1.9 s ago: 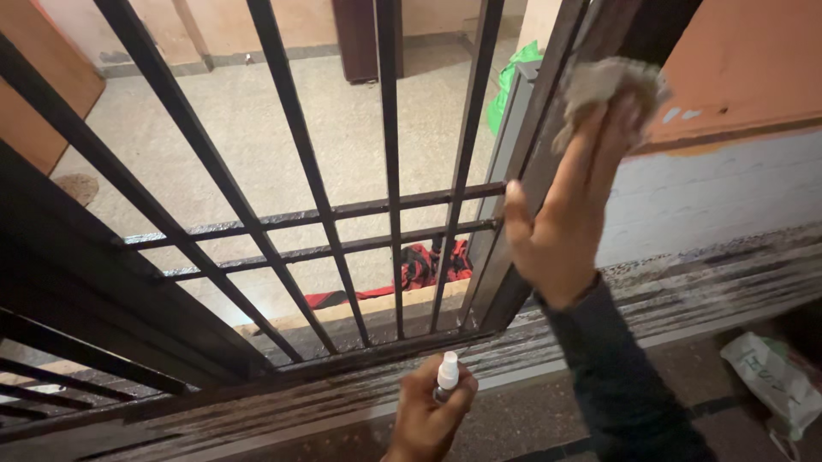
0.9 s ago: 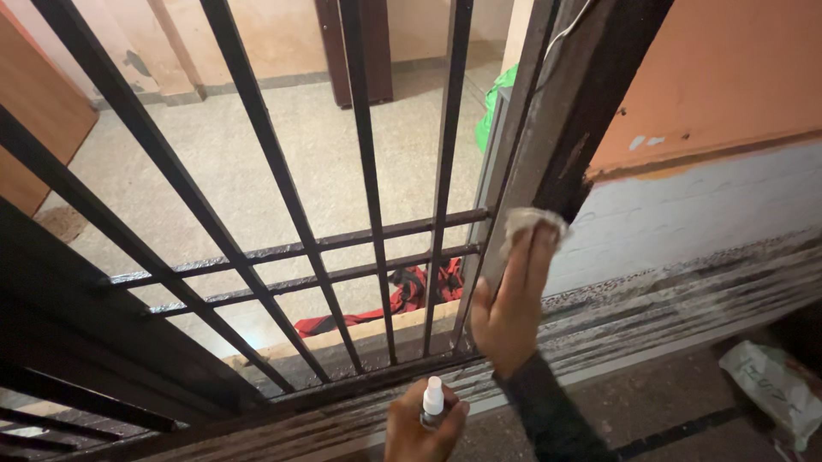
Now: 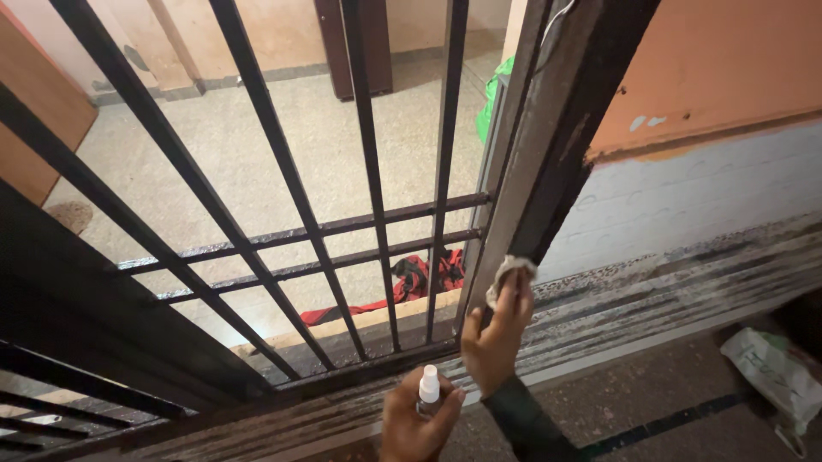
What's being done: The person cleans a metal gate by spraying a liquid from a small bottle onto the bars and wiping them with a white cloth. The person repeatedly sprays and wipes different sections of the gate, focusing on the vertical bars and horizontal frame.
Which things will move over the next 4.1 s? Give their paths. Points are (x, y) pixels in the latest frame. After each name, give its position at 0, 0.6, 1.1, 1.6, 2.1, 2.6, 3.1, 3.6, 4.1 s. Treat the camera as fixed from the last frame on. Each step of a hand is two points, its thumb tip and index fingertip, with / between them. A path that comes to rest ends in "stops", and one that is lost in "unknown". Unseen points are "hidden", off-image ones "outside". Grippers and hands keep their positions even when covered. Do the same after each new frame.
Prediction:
small white spray bottle: (429, 389) (429, 395) (424, 399) (423, 401) (416, 400) (421, 397) (410, 396) (408, 394) (400, 389)
dirty white cloth: (511, 276) (504, 288) (501, 296) (504, 297) (489, 336) (496, 254) (499, 227) (478, 311) (458, 313)
left hand: (460, 392)/(450, 396) (460, 400)/(449, 402) (452, 404)/(442, 402) (454, 404)/(442, 400) (444, 407)/(432, 405) (448, 404)/(438, 403) (439, 401)/(430, 402) (437, 398)/(426, 398) (431, 395)/(420, 397)
right hand: (480, 310)/(517, 266) (495, 299)/(510, 283) (502, 294)/(510, 286) (497, 298)/(508, 290) (486, 329)/(492, 332) (495, 266)/(500, 253) (491, 272)/(503, 232) (470, 335)/(477, 312) (460, 347)/(458, 328)

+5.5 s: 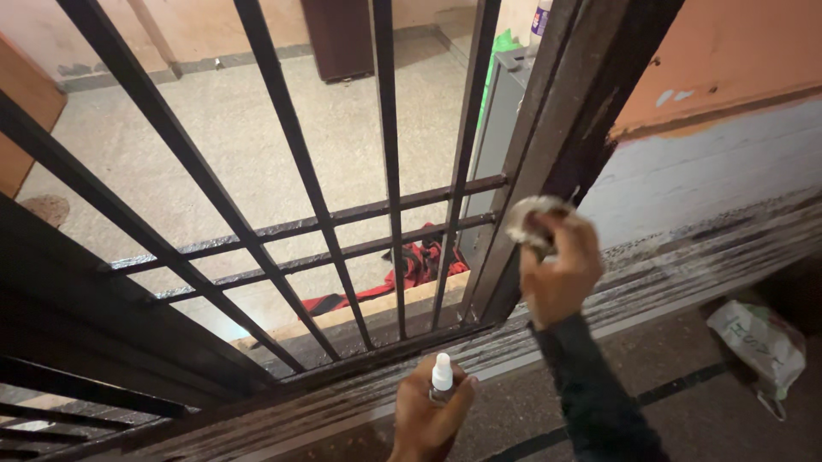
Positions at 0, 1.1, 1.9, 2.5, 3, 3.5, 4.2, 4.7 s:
dirty white cloth: (536, 221) (515, 167) (538, 176) (524, 151) (528, 183) (529, 163) (539, 202) (523, 201)
right hand: (536, 234)/(544, 216) (517, 193)/(517, 167) (520, 175)/(589, 154) (525, 147)/(678, 112) (523, 196)/(639, 162) (535, 169)/(554, 149) (537, 203)/(552, 203) (523, 217)/(540, 223)

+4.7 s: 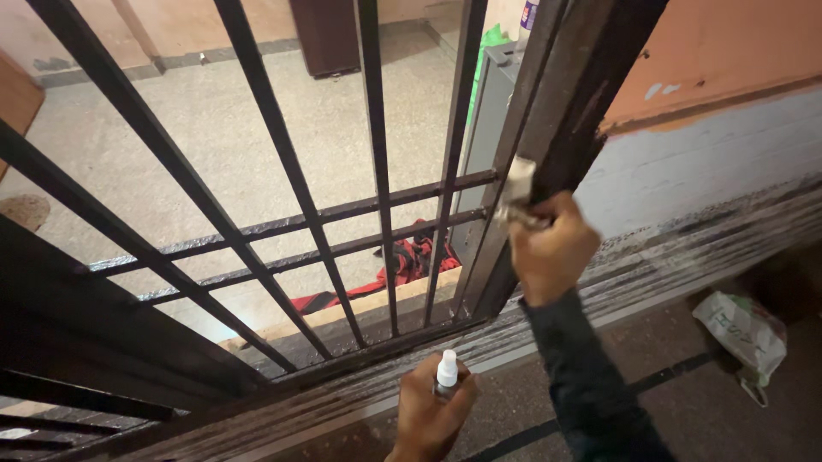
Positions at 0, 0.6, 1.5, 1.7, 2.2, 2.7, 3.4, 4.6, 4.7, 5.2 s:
small white spray bottle: (447, 372) (450, 370) (414, 358) (374, 341) (379, 304) (373, 295) stops
dirty white cloth: (519, 193) (536, 177) (545, 187) (614, 150) (535, 231) (527, 237) (526, 233) (527, 236) (521, 238) (541, 145)
left hand: (474, 379)/(464, 385) (478, 377)/(467, 377) (440, 356)/(430, 359) (394, 315)/(383, 317) (391, 279)/(377, 277) (382, 275)/(375, 281) stops
right hand: (519, 208)/(537, 214) (537, 178)/(603, 168) (566, 211)/(579, 206) (621, 175)/(625, 164) (535, 236)/(548, 226) (535, 249)/(547, 226) (520, 238)/(531, 228) (541, 228)/(546, 218) (541, 229)/(547, 217) (523, 185)/(522, 181)

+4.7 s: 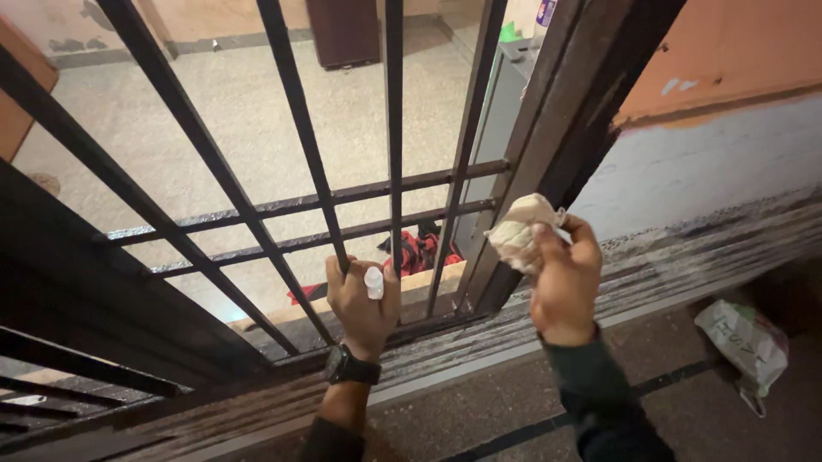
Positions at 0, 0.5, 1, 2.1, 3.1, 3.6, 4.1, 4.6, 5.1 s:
dirty white cloth: (524, 231) (549, 137) hidden (481, 230) (511, 185) (536, 148) (536, 199) (589, 141) (520, 240)
right hand: (545, 222)/(551, 211) (529, 177)/(527, 173) (510, 192)/(529, 147) (493, 234)/(473, 225) (474, 309)/(470, 300) (519, 209)/(523, 185) (535, 220)/(540, 206) (565, 166)/(586, 153) (523, 235)/(534, 224)

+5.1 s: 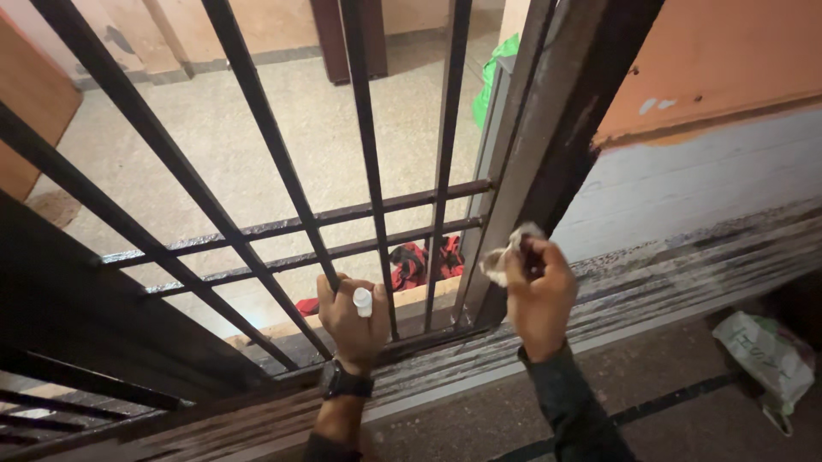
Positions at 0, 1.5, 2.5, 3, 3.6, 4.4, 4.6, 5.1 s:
dirty white cloth: (510, 257) (495, 284) (517, 260) (490, 325) (511, 268) (532, 158) (516, 175) (513, 178)
right hand: (513, 251)/(524, 240) (490, 288)/(497, 281) (511, 263)/(522, 257) (484, 325)/(491, 324) (512, 262)/(516, 264) (523, 168)/(548, 182) (506, 181)/(539, 202) (508, 186)/(530, 193)

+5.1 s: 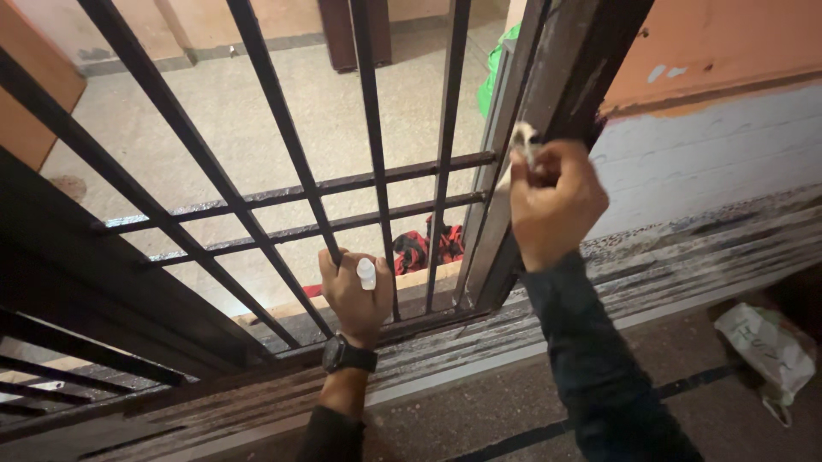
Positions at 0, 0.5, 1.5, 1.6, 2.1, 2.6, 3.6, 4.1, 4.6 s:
small white spray bottle: (366, 273) (370, 272) (372, 274) (372, 273) (372, 273) (369, 275) (392, 327) (428, 342) (405, 338)
dirty white cloth: (521, 146) (503, 203) (476, 308) (476, 308) (478, 311) (460, 299) (445, 327) (461, 313) (425, 300)
left hand: (378, 258)/(370, 259) (381, 256)/(374, 258) (384, 257)/(374, 259) (385, 256)/(374, 259) (385, 256)/(376, 260) (380, 258)/(371, 260) (413, 321)/(404, 311) (446, 360)/(451, 317) (425, 341)/(415, 304)
right hand: (516, 156)/(538, 161) (497, 220)/(498, 206) (475, 315)/(469, 292) (474, 319)/(469, 291) (468, 326)/(472, 292) (463, 323)/(455, 295) (462, 320)/(446, 313) (469, 320)/(447, 316) (429, 380)/(419, 350)

